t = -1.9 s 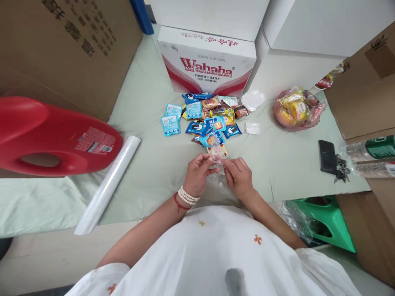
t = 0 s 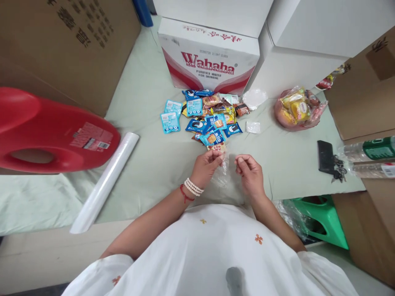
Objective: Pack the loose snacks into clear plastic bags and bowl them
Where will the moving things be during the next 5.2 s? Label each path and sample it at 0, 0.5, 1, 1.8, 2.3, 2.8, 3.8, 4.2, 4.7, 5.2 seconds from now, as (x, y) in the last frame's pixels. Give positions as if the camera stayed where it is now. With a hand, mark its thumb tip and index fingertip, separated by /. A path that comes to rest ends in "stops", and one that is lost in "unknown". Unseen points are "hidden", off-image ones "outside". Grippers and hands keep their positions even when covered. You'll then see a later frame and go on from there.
clear plastic wrap sheet: (226, 171) (219, 169) (221, 171) (229, 177) (228, 176) (230, 178) (228, 172) (219, 179) (205, 188) (208, 195)
left hand: (228, 156)/(223, 159) (213, 147)/(208, 150) (216, 156)/(208, 158) (230, 176)/(227, 169) (223, 172)/(223, 167) (202, 177)/(206, 175) (225, 169)/(216, 161) (205, 170)/(200, 175) (183, 185)/(176, 165) (172, 168)/(178, 176)
right hand: (239, 158)/(235, 158) (232, 177)/(229, 172) (234, 181)/(231, 179) (235, 180)/(232, 178) (235, 173)/(235, 177) (239, 182)/(244, 167) (230, 165)/(228, 167) (233, 165)/(233, 167) (227, 166)/(228, 170) (237, 169)/(238, 172)

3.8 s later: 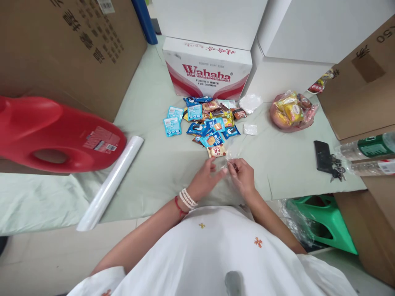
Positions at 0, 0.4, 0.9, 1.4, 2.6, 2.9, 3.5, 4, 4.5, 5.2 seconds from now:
clear plastic wrap sheet: (227, 171) (218, 178) (205, 187) (208, 193) (219, 181) (220, 184) (220, 182) (219, 182) (220, 182) (210, 182)
blue cracker packets: (214, 134) (214, 134) (214, 134) (214, 134) (214, 134) (210, 134) (215, 126) (220, 131) (242, 141) (212, 177)
left hand: (224, 168)/(215, 161) (204, 169)/(200, 174) (184, 185)/(177, 166) (173, 167)/(179, 176) (195, 174)/(201, 166) (194, 182)/(198, 168) (195, 183)/(198, 170) (195, 183)/(198, 169) (195, 182)/(196, 166) (176, 205)/(192, 189)
right hand: (229, 164)/(227, 167) (231, 164)/(231, 166) (226, 165)/(227, 170) (235, 167)/(236, 171) (241, 160)/(234, 159) (212, 141)/(204, 131) (219, 133)/(218, 131) (224, 132)/(222, 120) (243, 144)/(240, 131) (229, 205)/(222, 196)

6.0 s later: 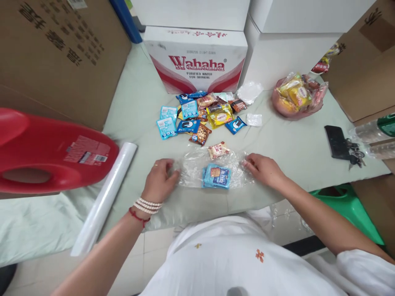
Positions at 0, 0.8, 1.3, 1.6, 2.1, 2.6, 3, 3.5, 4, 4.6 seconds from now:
clear plastic wrap sheet: (214, 171) (207, 174) (208, 175) (207, 177) (219, 178) (205, 171) (204, 173) (271, 134) (310, 93) (310, 93)
blue cracker packets: (217, 177) (217, 177) (213, 176) (212, 177) (214, 176) (205, 171) (204, 174) (270, 135) (309, 94) (310, 93)
left hand: (176, 169)/(173, 165) (210, 180)/(215, 178) (196, 165)/(175, 153) (191, 173)/(192, 174) (220, 195)/(225, 174) (215, 193)/(222, 181) (201, 179)/(202, 176) (184, 187)/(184, 183) unknown
right hand: (246, 161)/(248, 164) (221, 179)/(211, 175) (222, 192)/(207, 187) (221, 191)/(207, 188) (239, 187)/(238, 173) (214, 167)/(212, 170) (207, 190)/(204, 175) (287, 133)/(277, 131) (321, 95)/(321, 92) (255, 124)/(255, 127)

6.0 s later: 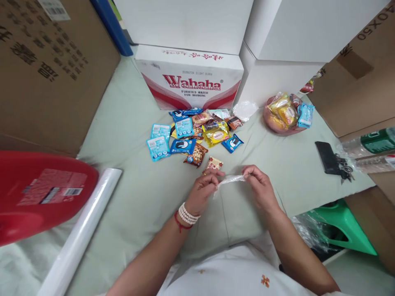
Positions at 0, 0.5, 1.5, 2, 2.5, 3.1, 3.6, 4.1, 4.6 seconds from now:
clear plastic wrap sheet: (231, 179) (236, 175) (231, 189) (229, 179) (230, 177) (231, 174) (230, 171) (222, 178) (234, 186)
left hand: (219, 186)/(217, 190) (227, 191)/(224, 194) (229, 185)/(224, 188) (222, 178)/(216, 181) (215, 176)/(209, 178) (222, 179)/(214, 179) (228, 187)/(223, 189) (219, 175)/(215, 180) (220, 176)/(217, 178)
right hand: (243, 175)/(244, 178) (244, 172)/(242, 179) (230, 181)/(234, 185) (232, 181)/(235, 176) (253, 173)/(255, 171) (249, 166)/(249, 169) (229, 170)/(231, 172) (230, 177)/(231, 180) (234, 183)/(238, 172)

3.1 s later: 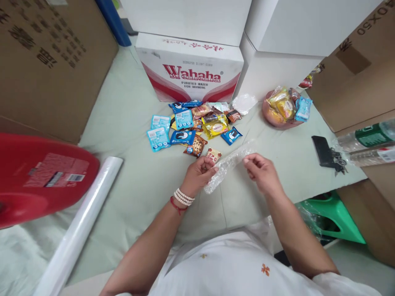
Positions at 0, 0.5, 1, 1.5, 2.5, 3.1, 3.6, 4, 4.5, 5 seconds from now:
clear plastic wrap sheet: (230, 164) (229, 161) (222, 167) (232, 175) (229, 162) (221, 178) (220, 169) (214, 169) (222, 174) (250, 194)
left hand: (221, 168)/(214, 169) (226, 176)/(221, 178) (218, 164)/(214, 170) (219, 164)/(216, 167) (213, 161)/(213, 167) (208, 158)/(207, 167) (205, 157)/(203, 169) unknown
right hand: (247, 155)/(247, 159) (228, 160)/(229, 162) (229, 166)/(230, 169) (232, 172)/(236, 162) (241, 157)/(243, 162) (236, 169)/(238, 173) (236, 151)/(236, 157) (225, 175)/(227, 174) (233, 174)/(234, 175) (246, 179)/(245, 179)

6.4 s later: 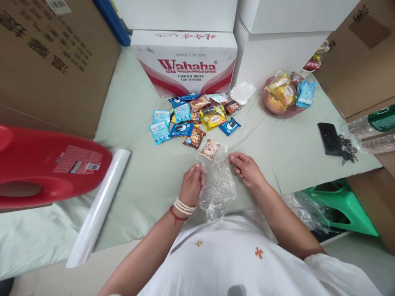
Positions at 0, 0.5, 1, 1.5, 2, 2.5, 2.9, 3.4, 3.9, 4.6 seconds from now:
clear plastic wrap sheet: (217, 184) (214, 183) (218, 189) (219, 190) (217, 190) (219, 190) (219, 190) (216, 189) (219, 183) (226, 179)
left hand: (200, 161)/(205, 174) (198, 168)/(191, 167) (220, 163)/(217, 171) (223, 173)/(219, 173) (219, 171)/(217, 171) (222, 170)/(220, 171) (225, 172)/(223, 176) (223, 173)/(218, 177) (221, 170)/(217, 176) (227, 172)/(221, 179)
right hand: (230, 157)/(231, 157) (232, 160)/(233, 161) (233, 173)/(222, 169) (228, 176)/(225, 166) (226, 175)/(222, 169) (228, 173)/(225, 172) (228, 173)/(230, 173) (233, 165)/(234, 166) (228, 166)/(231, 169) (230, 168)/(230, 168)

